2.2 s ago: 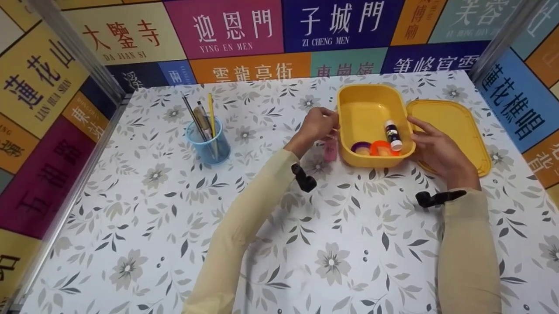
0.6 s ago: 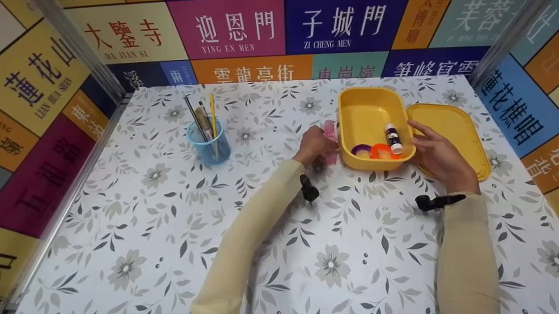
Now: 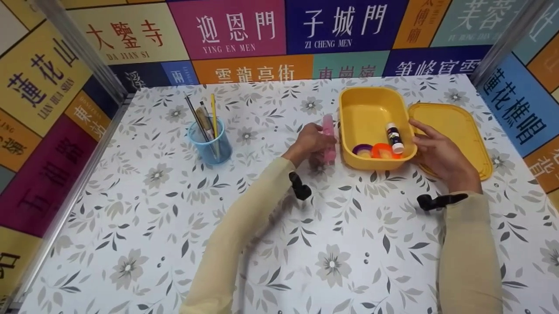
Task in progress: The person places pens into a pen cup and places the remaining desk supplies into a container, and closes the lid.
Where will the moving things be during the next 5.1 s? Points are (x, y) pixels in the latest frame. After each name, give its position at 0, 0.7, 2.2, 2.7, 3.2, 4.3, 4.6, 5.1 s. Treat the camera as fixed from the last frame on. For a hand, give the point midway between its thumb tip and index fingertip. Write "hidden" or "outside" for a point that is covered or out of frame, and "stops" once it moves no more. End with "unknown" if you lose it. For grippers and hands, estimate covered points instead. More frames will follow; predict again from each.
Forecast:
pink translucent stationery case: (329, 139) (343, 130) (372, 136) (370, 140) (369, 144) (364, 138) stops
left hand: (334, 133) (348, 125) (380, 134) unknown

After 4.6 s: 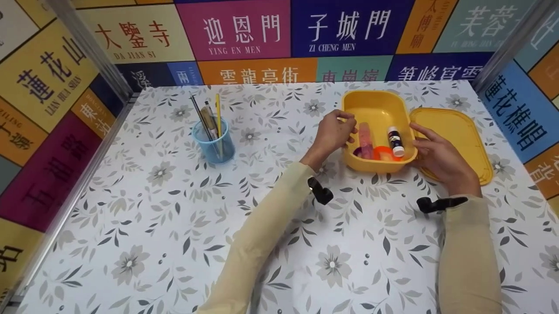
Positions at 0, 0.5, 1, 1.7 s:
left hand: (359, 117) (350, 122) (350, 133) (350, 134)

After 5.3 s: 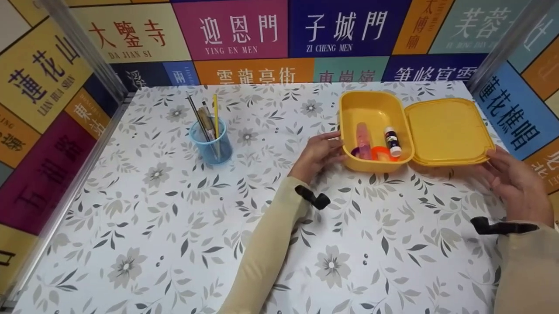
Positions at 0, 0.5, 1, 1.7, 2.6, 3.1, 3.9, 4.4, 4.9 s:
yellow plastic lid: hidden hidden (450, 111) (436, 106) (390, 98) (408, 104) (394, 100) (387, 102) (383, 105)
left hand: (348, 134) (349, 135) (348, 134) (349, 135) (349, 135) (348, 135) (340, 125) (341, 105) (370, 89)

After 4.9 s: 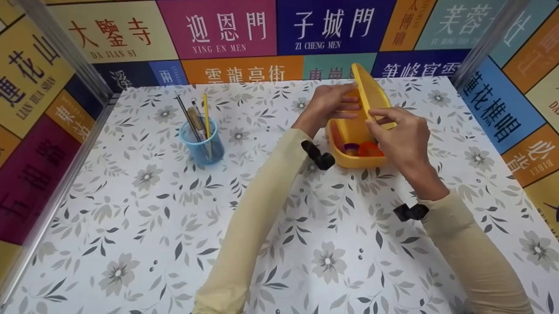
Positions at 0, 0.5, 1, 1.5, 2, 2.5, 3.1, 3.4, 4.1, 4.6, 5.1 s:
yellow plastic lid: (374, 101) (373, 102) (371, 101) (374, 111) (373, 114) (374, 114) (367, 117) (364, 119) (362, 122) (363, 122) hidden
left hand: (360, 85) (365, 87) (362, 87) (359, 89) (354, 94) (347, 99) (339, 110) (335, 112) (333, 116) (335, 110) unknown
right hand: (374, 111) (369, 115) (373, 111) (417, 99) (402, 122) (407, 116) (404, 116) (400, 118) (397, 119) (395, 118) unknown

